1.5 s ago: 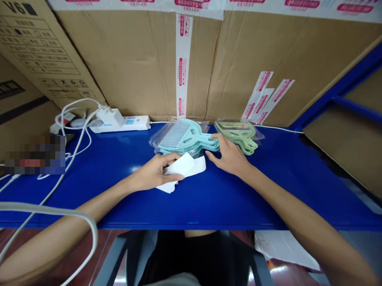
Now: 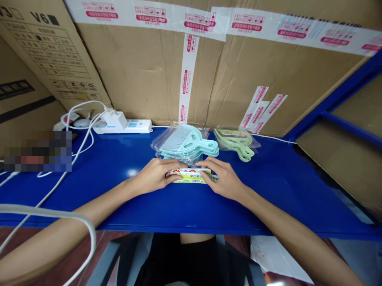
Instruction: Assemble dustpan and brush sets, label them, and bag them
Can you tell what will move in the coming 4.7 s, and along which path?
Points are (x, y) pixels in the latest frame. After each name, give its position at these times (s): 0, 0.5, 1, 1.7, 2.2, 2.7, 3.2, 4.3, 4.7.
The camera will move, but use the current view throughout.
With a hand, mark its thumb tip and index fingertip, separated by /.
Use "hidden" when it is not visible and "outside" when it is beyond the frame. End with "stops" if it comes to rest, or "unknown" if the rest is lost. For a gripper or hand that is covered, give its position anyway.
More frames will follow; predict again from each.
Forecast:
stack of yellow-green labels: (190, 176) (193, 174) (193, 175) (194, 170) (193, 174) (196, 173) (271, 176) (274, 182) (277, 187)
clear plastic bags: (176, 144) (176, 144) (176, 144) (176, 144) (176, 144) (176, 144) (176, 144) (167, 144) (175, 144)
left hand: (182, 176)/(187, 169) (182, 176)/(184, 169) (182, 174)/(184, 169) (180, 168)/(181, 168) (184, 172)/(182, 172) (185, 169)/(186, 168) (184, 169)/(185, 168) (187, 174)/(197, 170) (188, 167)/(195, 164)
right hand: (201, 172)/(194, 166) (203, 185)/(199, 166) (204, 177)/(201, 172) (208, 168)/(201, 170) (199, 179)/(200, 172) (200, 178)/(199, 173) (264, 172)/(269, 173) (197, 131)/(201, 130) (196, 133)/(199, 134)

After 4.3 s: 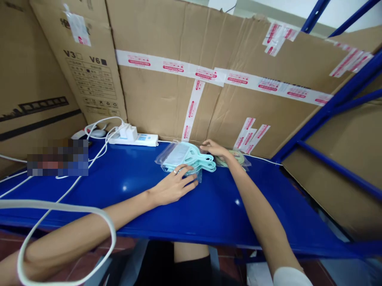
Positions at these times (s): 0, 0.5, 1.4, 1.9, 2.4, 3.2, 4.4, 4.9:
clear plastic bags: (174, 157) (181, 157) (188, 160) (193, 153) (197, 152) (243, 152) (169, 141) (135, 164)
light blue dustpan: (187, 162) (188, 163) (190, 158) (193, 159) (197, 160) (209, 176) stops
light blue dustpan: (186, 159) (187, 160) (188, 154) (190, 155) (194, 156) (186, 171) stops
light blue dustpan: (186, 156) (188, 156) (188, 151) (188, 151) (192, 153) (177, 154) hidden (175, 154)
light blue hand brush: (185, 155) (187, 155) (188, 150) (187, 150) (191, 152) (177, 152) hidden (174, 152)
left hand: (188, 185)/(198, 182) (190, 179)/(196, 177) (180, 161)/(187, 161) (179, 156)/(186, 151) (183, 164)/(190, 150) (188, 181)/(188, 157) (165, 142)/(159, 138) (139, 150)/(135, 146)
right hand: (198, 148)/(201, 147) (197, 149)/(200, 151) (200, 142)/(203, 145) (207, 133)/(210, 136) (212, 127)/(215, 132) (262, 114)/(266, 126) (181, 148)/(183, 140) (182, 148)/(181, 149)

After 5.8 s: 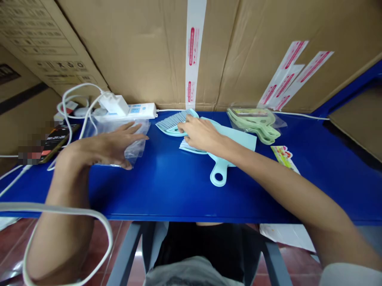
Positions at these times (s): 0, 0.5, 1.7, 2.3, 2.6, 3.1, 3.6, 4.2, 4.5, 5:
light blue dustpan: (230, 145) (230, 145) (223, 142) (276, 111) (223, 177) (197, 185) stops
light blue hand brush: hidden hidden hidden (273, 109) (225, 172) (203, 181) (207, 132) (191, 103) (178, 116) (186, 95)
light blue hand brush: (190, 144) (190, 144) (190, 144) (190, 144) (190, 144) (190, 144) (204, 134) (189, 107) (176, 118) (182, 97)
light blue hand brush: (176, 122) (176, 122) (176, 122) (175, 120) (175, 121) (175, 121) (175, 121) (176, 122) (171, 119) (181, 101)
left hand: (126, 166)/(145, 140) (129, 160)/(143, 147) (178, 132)/(174, 126) (175, 137)/(176, 125) (173, 135)/(179, 131) (172, 136)/(179, 133) (174, 136)/(179, 131) (170, 136)/(170, 124) (163, 134)/(163, 123) (173, 137)/(175, 133)
right hand: (189, 134)/(181, 132) (186, 134)/(182, 132) (227, 163)/(197, 160) (278, 132)/(292, 105) (248, 191)/(254, 180) (224, 199)/(218, 196) (224, 146)/(221, 142) (196, 124)/(201, 123) (168, 133)/(173, 127) (188, 114)/(189, 110)

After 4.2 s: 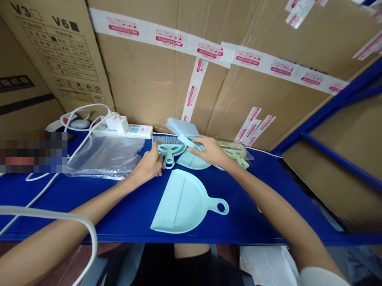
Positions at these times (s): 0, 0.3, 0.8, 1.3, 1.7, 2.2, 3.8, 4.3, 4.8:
light blue dustpan: (183, 203) (183, 203) (183, 203) (183, 203) (183, 203) (183, 203) (204, 128) (166, 143) (159, 147)
light blue dustpan: (193, 160) (193, 160) (193, 160) (193, 160) (193, 156) (191, 156) (203, 124) (166, 139) (159, 145)
light blue dustpan: (169, 147) (167, 144) (170, 146) (180, 146) (194, 153) (193, 153) (208, 120) (166, 135) (161, 142)
light blue hand brush: (184, 131) (172, 139) (181, 124) (250, 129) (257, 129) (255, 129) (209, 161) stops
light blue hand brush: (183, 135) (170, 141) (179, 127) (247, 130) (255, 130) (252, 130) (210, 165) stops
light blue hand brush: (169, 145) (166, 142) (178, 129) (244, 130) (251, 131) (249, 131) (210, 168) stops
left hand: (163, 157)/(165, 146) (158, 155)/(160, 145) (168, 158)/(170, 155) (187, 162)/(186, 162) (223, 167)/(221, 168) (220, 168)/(221, 169) (219, 147)/(252, 142) (188, 161)/(193, 164) (183, 164)/(191, 154)
right hand: (187, 150)/(192, 149) (162, 153)/(167, 149) (183, 141)/(183, 137) (240, 145)/(239, 145) (249, 143)/(247, 145) (248, 144)/(246, 144) (230, 170)/(221, 166) unknown

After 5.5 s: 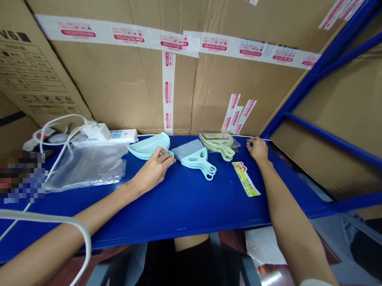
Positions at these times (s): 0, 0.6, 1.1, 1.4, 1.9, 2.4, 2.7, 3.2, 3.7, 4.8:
light blue dustpan: (150, 150) (151, 147) (159, 147) (153, 141) stops
light blue dustpan: (150, 148) (151, 145) (159, 145) (153, 139) stops
light blue dustpan: (150, 145) (151, 142) (159, 142) (153, 137) stops
light blue hand brush: (193, 155) (193, 155) (194, 154) (189, 151) (187, 140) stops
light blue hand brush: (193, 157) (193, 157) (194, 156) (190, 153) (187, 142) (186, 141) (185, 141) (183, 141) (185, 137) (186, 141)
light blue hand brush: (192, 160) (192, 160) (193, 159) (190, 155) (187, 145) (185, 143) (184, 144) (183, 143) (184, 140) (185, 143)
left hand: (169, 162)/(177, 163) (166, 163)/(171, 162) (163, 170)/(168, 173) (150, 162)/(156, 163) (147, 162)/(157, 156) (153, 160)/(159, 156) (153, 160)/(158, 157) (153, 161)/(158, 158) (152, 159)/(160, 158) (156, 158)/(157, 148)
right hand: (248, 145)/(245, 142) (231, 137)/(227, 138) (204, 184)/(200, 176) (195, 179)/(193, 173) (188, 160)/(189, 159) (184, 159)/(183, 152) (183, 155)/(184, 144) (185, 154)/(183, 149) (184, 149)/(184, 145) (219, 122)/(219, 122)

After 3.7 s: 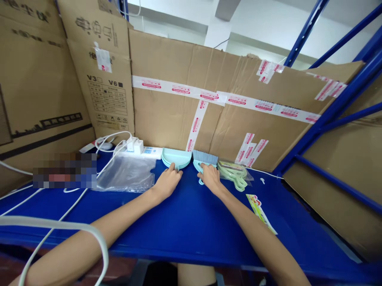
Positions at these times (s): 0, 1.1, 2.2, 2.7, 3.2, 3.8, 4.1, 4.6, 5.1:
bagged green dustpan and brush sets: (234, 173) (234, 173) (232, 171) (243, 173) (252, 163) (252, 159) (248, 162) (222, 174) (222, 173)
left hand: (174, 177)/(179, 178) (177, 177)/(179, 168) (186, 171)/(186, 160) (182, 167)/(186, 162) (193, 183)/(198, 183) (209, 186)/(209, 180) (205, 184)/(208, 178) (191, 168)/(197, 170) (187, 172)/(191, 175)
right hand: (200, 173)/(201, 169) (234, 155)/(234, 154) (232, 181)/(234, 176) (257, 180)/(253, 173) (267, 172)/(268, 167) (267, 169)/(266, 163) (262, 169)/(261, 164) (238, 170)/(237, 166) (239, 169)/(239, 165)

